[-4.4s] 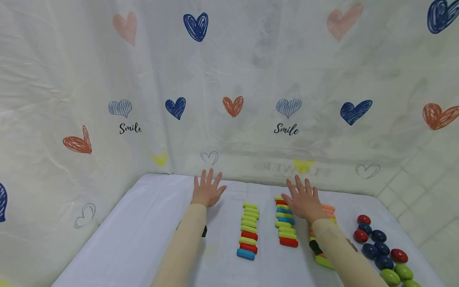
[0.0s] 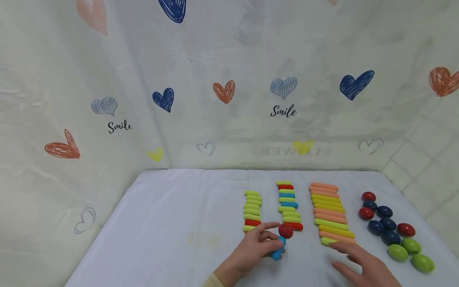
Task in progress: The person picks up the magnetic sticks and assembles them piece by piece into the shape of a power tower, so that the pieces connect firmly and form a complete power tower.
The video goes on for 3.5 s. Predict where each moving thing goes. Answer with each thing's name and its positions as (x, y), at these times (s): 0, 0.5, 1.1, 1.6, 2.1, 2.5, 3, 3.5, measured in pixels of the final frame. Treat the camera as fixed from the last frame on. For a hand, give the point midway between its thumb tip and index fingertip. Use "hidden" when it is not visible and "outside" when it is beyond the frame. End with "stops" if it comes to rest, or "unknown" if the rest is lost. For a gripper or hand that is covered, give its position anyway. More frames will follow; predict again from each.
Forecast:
short blue magnetic stick: (279, 249) (266, 225) (283, 237) (286, 234) (279, 255) (282, 275) (283, 280) (286, 278)
red magnetic ball: (285, 231) (252, 209) (266, 223) (267, 226) (265, 237) (268, 256) (270, 263) (273, 260)
red magnetic ball: hidden hidden (330, 264) (303, 241) (293, 273) (294, 286) hidden hidden
short red magnetic stick: (295, 226) (295, 226) (295, 226) (295, 226) (295, 226) (295, 226) (292, 234) (287, 241)
left hand: (287, 232) (264, 208) (279, 222) (282, 223) (278, 237) (281, 257) (283, 263) (285, 258)

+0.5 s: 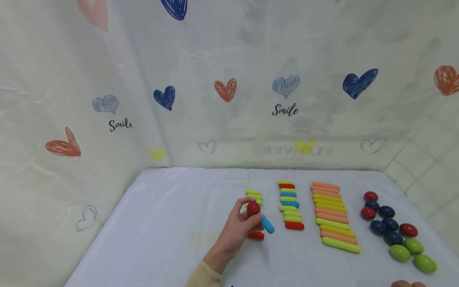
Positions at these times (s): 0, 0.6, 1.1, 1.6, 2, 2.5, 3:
short blue magnetic stick: (267, 225) (284, 237) (288, 234) (280, 255) (283, 275) (283, 280) (287, 277)
red magnetic ball: (253, 209) (267, 223) (268, 226) (266, 237) (269, 256) (271, 263) (274, 260)
red magnetic ball: hidden (331, 264) (305, 241) (294, 273) (295, 286) hidden hidden
short red magnetic stick: (294, 226) (294, 226) (294, 226) (294, 226) (294, 226) (294, 233) (288, 241)
left hand: (265, 208) (281, 221) (283, 223) (279, 237) (282, 257) (284, 263) (286, 258)

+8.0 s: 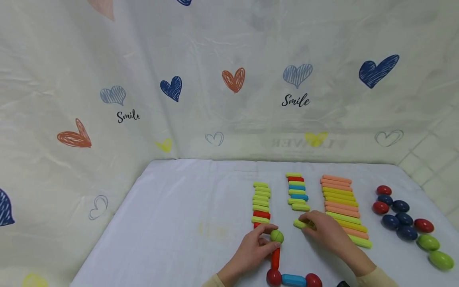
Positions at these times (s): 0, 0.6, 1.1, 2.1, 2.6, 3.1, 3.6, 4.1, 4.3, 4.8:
short blue magnetic stick: (293, 280) (295, 278) (295, 281) (295, 261) (293, 255) (293, 256) (288, 265) (290, 273) (293, 278) (289, 268)
red magnetic ball: (274, 277) (276, 278) (277, 283) (286, 277) (288, 275) (283, 272) (275, 277) (278, 280) (278, 282) (274, 253)
red magnetic ball: (313, 281) (314, 278) (312, 276) (304, 242) (299, 236) (302, 240) (301, 255) (303, 262) (311, 273) (305, 284)
short red magnetic stick: (275, 258) (275, 259) (273, 267) (277, 260) (277, 259) (277, 254) (272, 259) (273, 270) (278, 256) (290, 249)
green magnetic ball: (277, 237) (275, 237) (269, 243) (266, 239) (264, 240) (269, 233) (269, 238) (270, 241) (279, 244) (305, 246)
short lime magnetic stick: (302, 225) (291, 241) (286, 243) (282, 236) (282, 238) (286, 237) (284, 246) (286, 252) (294, 258) (305, 262)
short lime magnetic stick: (301, 207) (301, 207) (301, 207) (301, 207) (301, 207) (301, 207) (301, 207) (301, 209) (303, 219) (298, 225)
left hand: (285, 237) (286, 237) (289, 245) (286, 237) (287, 239) (281, 232) (280, 242) (289, 279) (291, 284) (284, 255)
right hand: (305, 229) (296, 242) (293, 244) (307, 243) (302, 236) (305, 241) (309, 224) (307, 216) (308, 222) (303, 225)

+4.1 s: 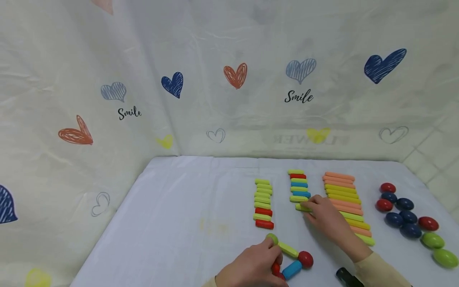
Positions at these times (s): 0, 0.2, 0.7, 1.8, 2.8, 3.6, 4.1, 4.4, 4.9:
short blue magnetic stick: (292, 270) (295, 275) (291, 266) (284, 262) (288, 264) (288, 261) (288, 261) (288, 262) (284, 266)
red magnetic ball: (280, 277) (280, 279) (276, 251) (267, 251) (271, 255) (270, 253) stops
red magnetic ball: (306, 260) (313, 271) (307, 281) (301, 275) (307, 275) (306, 274) (306, 275) (306, 275) (299, 284)
short red magnetic stick: (275, 268) (280, 254) (292, 247) (283, 242) (284, 245) (285, 242) (285, 242) (285, 242) (287, 247)
green magnetic ball: (272, 239) (281, 242) (307, 244) (296, 236) (295, 236) (296, 234) (297, 234) (297, 235) (303, 245)
short lime magnetic stick: (288, 250) (296, 256) (307, 260) (298, 253) (300, 253) (300, 251) (300, 251) (300, 251) (301, 262)
short lime magnetic stick: (303, 207) (305, 216) (300, 223) (299, 227) (298, 227) (299, 225) (300, 225) (300, 225) (307, 236)
short lime magnetic stick: (298, 199) (298, 199) (298, 199) (298, 199) (303, 206) (313, 258) (311, 267) (312, 267) (305, 279)
left hand: (291, 277) (293, 281) (286, 252) (278, 253) (281, 257) (281, 253) stops
right hand: (310, 214) (310, 220) (305, 223) (306, 219) (307, 211) (320, 254) (317, 266) (319, 264) (314, 205)

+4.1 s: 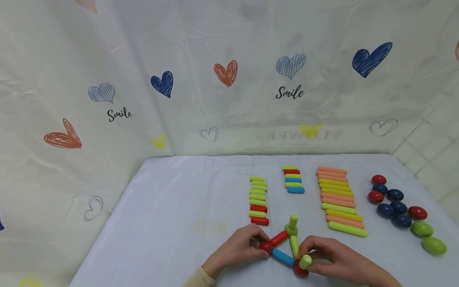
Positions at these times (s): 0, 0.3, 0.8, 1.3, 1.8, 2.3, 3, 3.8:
short blue magnetic stick: (283, 257) (283, 257) (279, 261) (274, 264) (267, 262) (268, 261) (268, 261) (282, 246)
red magnetic ball: (266, 248) (266, 249) (266, 247) (267, 244) (270, 244) (271, 243) (272, 244) (290, 234)
red magnetic ball: (301, 269) (300, 269) (294, 279) (279, 283) (260, 282) (261, 282) (261, 282) (272, 260)
short red magnetic stick: (280, 238) (280, 237) (281, 243) (284, 249) (284, 259) (284, 259) (285, 259) (298, 251)
green magnetic ball: (291, 230) (291, 230) (297, 240) (303, 255) (299, 277) (300, 278) (300, 278) (309, 273)
short lime magnetic stick: (295, 246) (295, 246) (296, 256) (293, 269) (282, 280) (282, 279) (282, 280) (290, 266)
short lime magnetic stick: (293, 221) (293, 221) (301, 231) (307, 247) (306, 272) (307, 273) (306, 273) (316, 269)
short lime magnetic stick: (305, 261) (305, 261) (299, 273) (286, 281) (264, 280) (264, 278) (264, 278) (272, 255)
short blue magnetic stick: (296, 190) (296, 190) (296, 190) (294, 190) (299, 213) (276, 231) (274, 235) (293, 224)
left hand: (275, 249) (276, 249) (276, 248) (276, 245) (279, 244) (271, 243) (264, 278) (278, 259)
right hand: (311, 260) (313, 257) (308, 200) (304, 200) (302, 216) (283, 230) (280, 239) (298, 229)

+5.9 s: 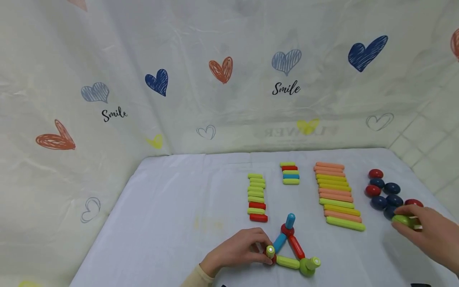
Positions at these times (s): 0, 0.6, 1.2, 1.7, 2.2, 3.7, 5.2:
green magnetic ball: (402, 222) (300, 213) (294, 211) (298, 209) stops
green magnetic ball: (416, 221) (416, 221) (416, 221) (412, 219) (392, 216) (324, 255) (325, 261)
navy magnetic ball: (379, 203) (379, 203) (379, 203) (379, 203) (379, 203) (357, 194) (282, 238)
left hand: (279, 260) (279, 260) (278, 258) (279, 252) stops
right hand: (394, 221) (305, 212) (333, 199) (415, 212) (392, 219) (366, 197) (289, 241)

